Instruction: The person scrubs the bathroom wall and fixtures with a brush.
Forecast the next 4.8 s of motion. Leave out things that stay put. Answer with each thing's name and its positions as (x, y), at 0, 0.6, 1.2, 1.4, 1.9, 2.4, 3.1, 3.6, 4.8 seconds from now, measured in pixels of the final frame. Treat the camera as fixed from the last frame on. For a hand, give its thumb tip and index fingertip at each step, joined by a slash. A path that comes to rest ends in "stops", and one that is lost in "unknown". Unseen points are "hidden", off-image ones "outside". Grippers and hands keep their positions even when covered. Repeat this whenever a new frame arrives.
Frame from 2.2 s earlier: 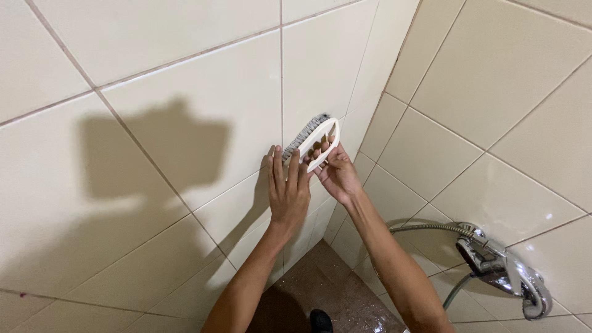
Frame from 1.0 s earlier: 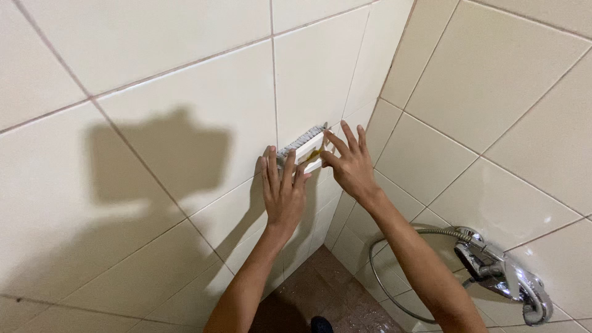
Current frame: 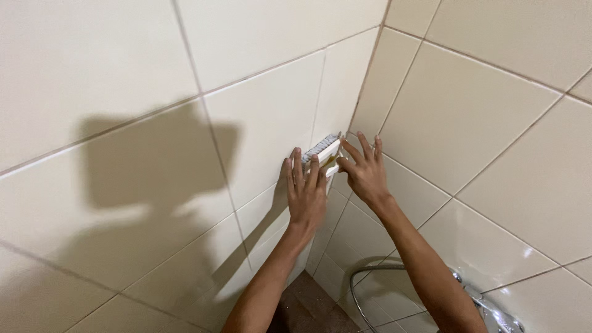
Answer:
white scrub brush: (324, 154) (319, 159) (312, 156) (311, 150) (327, 140) (323, 142) (294, 148) (304, 145) (323, 141)
left hand: (325, 182)/(321, 174) (321, 184)/(316, 177) (312, 181)/(309, 172) (311, 177)/(309, 166) (323, 168)/(325, 157) (323, 168)/(320, 159) (291, 178)/(292, 164) (303, 173)/(302, 163) (321, 166)/(320, 156)
right hand: (343, 165)/(341, 164) (335, 168)/(335, 169) (331, 165)/(329, 164) (331, 160)/(328, 158) (345, 151)/(341, 145) (341, 152)/(340, 148) (317, 154)/(314, 156) (325, 154)/(323, 154) (340, 151)/(339, 149)

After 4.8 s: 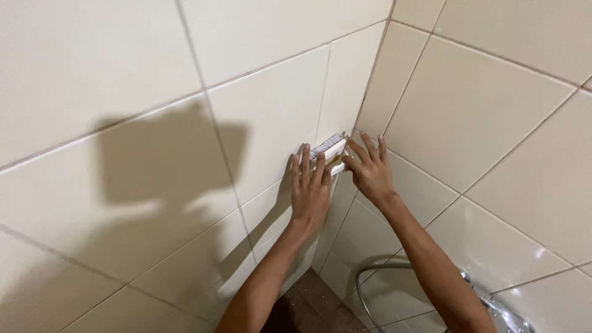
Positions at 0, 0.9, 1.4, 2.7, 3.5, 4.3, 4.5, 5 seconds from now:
white scrub brush: (330, 153) (303, 150) (331, 116) (358, 133) (305, 183) (335, 187) (333, 187) (325, 198)
left hand: (327, 179)/(327, 169) (297, 175)/(298, 166) (326, 142)/(324, 130) (346, 157)/(351, 147) (303, 209)/(302, 202) (324, 219)/(329, 205) (324, 222)/(328, 206) (317, 227)/(318, 215)
right hand: (348, 164)/(347, 161) (322, 160)/(321, 159) (351, 128)/(346, 123) (376, 144)/(377, 141) (323, 195)/(322, 191) (359, 198)/(347, 193) (352, 199)/(347, 193) (338, 210)/(339, 207)

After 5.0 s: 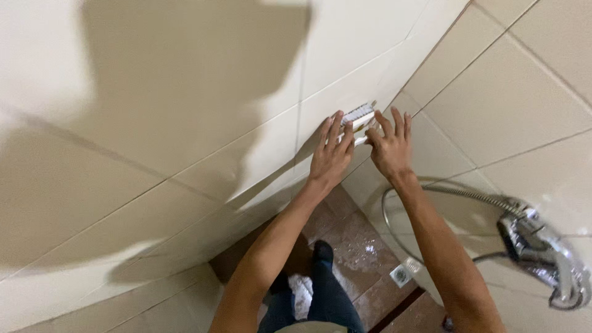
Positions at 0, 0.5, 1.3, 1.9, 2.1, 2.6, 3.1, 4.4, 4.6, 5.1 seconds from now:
white scrub brush: (358, 124) (322, 132) (370, 136) (341, 148) (326, 154) (306, 156) (328, 149) (330, 162) (326, 157) (333, 150)
left hand: (344, 151)/(348, 140) (308, 163)/(315, 149) (349, 172)/(353, 159) (325, 179)/(329, 161) (311, 181)/(316, 166) (290, 185)/(295, 170) (311, 179)/(318, 164) (313, 190)/(320, 176) (313, 184)/(318, 167) (311, 170)/(318, 157)
right hand: (368, 138)/(369, 136) (336, 149)/(336, 146) (388, 148)/(380, 144) (358, 160)/(351, 157) (341, 164)/(337, 161) (320, 170)/(318, 168) (347, 162)/(340, 161) (346, 171)/(339, 170) (342, 172)/(336, 168) (347, 167)/(346, 157)

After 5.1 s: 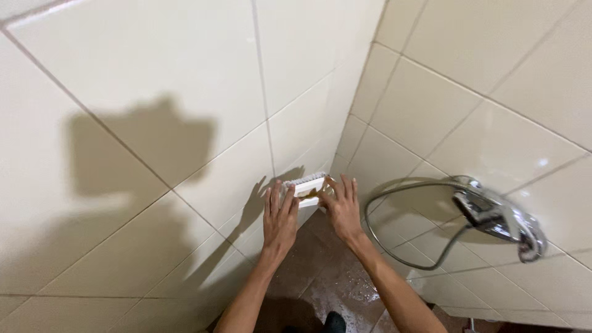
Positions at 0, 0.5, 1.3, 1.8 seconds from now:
white scrub brush: (307, 190) (360, 207) (395, 227) (370, 216)
left hand: (290, 212)/(294, 200) (336, 220)/(345, 212) (369, 233)/(376, 228) (348, 226)/(352, 222)
right hand: (324, 204)/(321, 194) (372, 226)/(368, 216) (402, 248)/(401, 242) (378, 239)/(372, 232)

